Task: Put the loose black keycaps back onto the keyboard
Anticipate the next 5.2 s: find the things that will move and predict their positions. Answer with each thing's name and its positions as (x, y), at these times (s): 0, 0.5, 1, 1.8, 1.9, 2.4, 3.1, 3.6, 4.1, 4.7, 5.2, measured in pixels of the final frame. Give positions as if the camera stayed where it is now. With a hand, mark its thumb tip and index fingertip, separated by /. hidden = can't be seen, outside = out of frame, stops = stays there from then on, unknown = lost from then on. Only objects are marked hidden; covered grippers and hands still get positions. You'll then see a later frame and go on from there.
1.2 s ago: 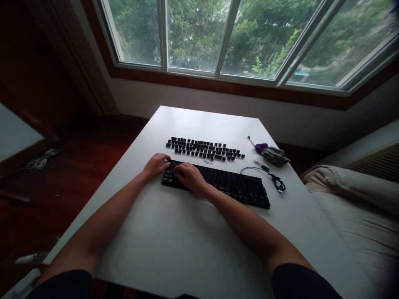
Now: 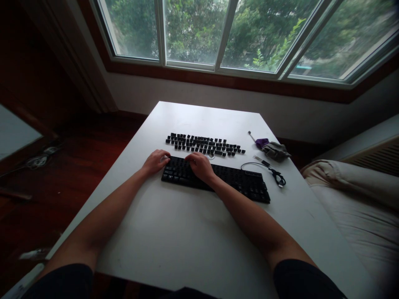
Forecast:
black keycap: (186, 159) (192, 155) (188, 159) (175, 170) (175, 170) hidden hidden hidden hidden hidden hidden
black keycap: (176, 147) (176, 147) (176, 147) (176, 147) (176, 147) (176, 147) (175, 146) (178, 163) (178, 167) (179, 168) (181, 170)
right hand: (191, 161)/(185, 162) (196, 156)/(191, 157) (192, 159)/(188, 160) (177, 175)/(174, 173) (177, 174)/(174, 174) (180, 148)/(179, 146) (177, 149)/(175, 146) (182, 167)/(179, 163) (181, 170)/(179, 167) (181, 171)/(179, 167) (182, 173)/(181, 170)

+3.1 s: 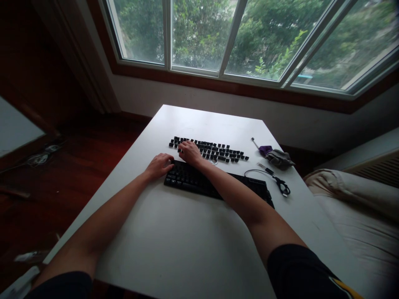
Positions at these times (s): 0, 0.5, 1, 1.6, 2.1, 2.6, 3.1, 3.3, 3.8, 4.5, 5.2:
black keyboard: (218, 183) (218, 183) (218, 183) (218, 183) (218, 184) (218, 180) (219, 176) stops
black keycap: (180, 150) (182, 168) (182, 172) (182, 173) (183, 175) (185, 173) (186, 168) (186, 166) (185, 164) stops
left hand: (173, 165)/(174, 161) (172, 165)/(174, 161) (172, 165)/(174, 161) (173, 165)/(174, 160) (173, 164)/(176, 158) (174, 161)/(178, 157) (176, 155)/(179, 153) stops
right hand: (180, 152)/(179, 150) (186, 171)/(183, 168) (184, 175)/(182, 171) (184, 176)/(182, 171) (186, 178)/(185, 174) (186, 174)/(185, 171) (188, 169)/(187, 166) (189, 168)/(187, 165) (186, 165)/(186, 163) stops

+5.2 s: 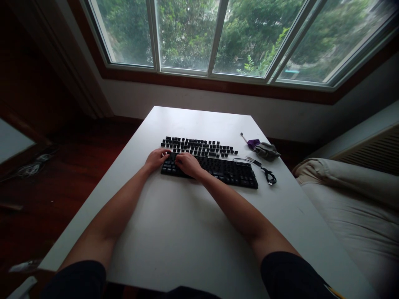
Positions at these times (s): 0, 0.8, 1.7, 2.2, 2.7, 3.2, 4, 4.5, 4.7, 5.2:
black keycap: (175, 149) (175, 149) (175, 149) (175, 149) (178, 152) (179, 163) stops
right hand: (177, 163)/(177, 164) (177, 163)/(176, 164) (177, 149)/(178, 150) (174, 149)/(176, 149) (178, 153)/(179, 153) (180, 163)/(180, 163) stops

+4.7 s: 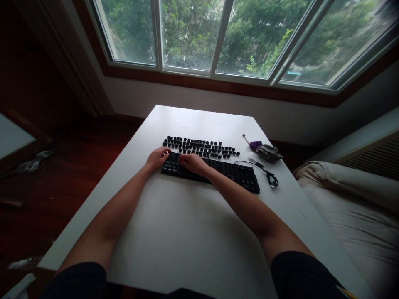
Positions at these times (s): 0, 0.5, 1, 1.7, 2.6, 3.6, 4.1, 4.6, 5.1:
left hand: (169, 155)/(172, 152) (168, 155)/(172, 152) (168, 155)/(172, 152) (172, 155)/(175, 155) (181, 175)/(185, 168) (181, 175)/(184, 169) (182, 176)/(186, 167) (177, 176)/(181, 168) (177, 176)/(180, 167)
right hand: (182, 164)/(180, 164) (183, 163)/(181, 161) (182, 164)/(181, 164) (183, 166)/(180, 162) (188, 177)/(187, 169) (188, 178)/(187, 170) (187, 161)/(187, 161) (181, 151)/(182, 149) (180, 150)/(180, 148)

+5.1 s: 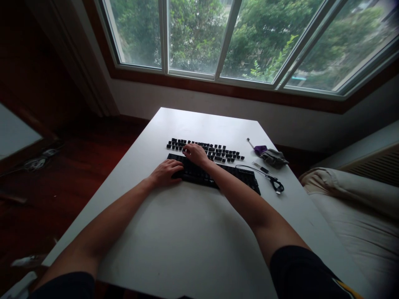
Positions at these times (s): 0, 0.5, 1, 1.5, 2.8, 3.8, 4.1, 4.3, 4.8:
black keycap: (184, 151) (186, 166) (185, 168) (185, 168) (186, 168) hidden hidden hidden hidden
black keycap: (189, 155) (189, 155) (189, 155) (189, 155) (189, 155) (189, 154) (190, 153) (190, 158) (189, 168)
right hand: (184, 153)/(184, 151) (188, 169)/(185, 167) (186, 169)/(186, 167) (187, 169)/(187, 167) (186, 169)/(186, 169) (189, 156)/(189, 153) (190, 155)/(188, 153) (191, 159)/(190, 156) (189, 169)/(189, 168)

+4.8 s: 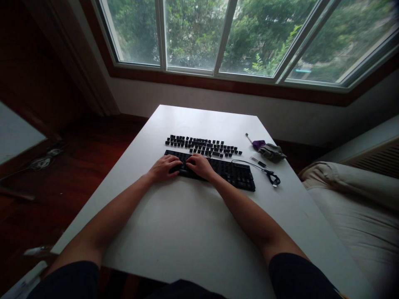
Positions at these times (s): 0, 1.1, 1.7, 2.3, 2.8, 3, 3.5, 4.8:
black keycap: (191, 151) (191, 151) (191, 151) (191, 151) (192, 150) (192, 149) (194, 153) (187, 162)
right hand: (187, 164)/(186, 163) (187, 165)/(187, 164) (189, 165)/(187, 165) (194, 154)/(193, 154) (192, 151)/(191, 149) (191, 150)/(191, 149) (195, 153)/(193, 151) (190, 164)/(187, 161)

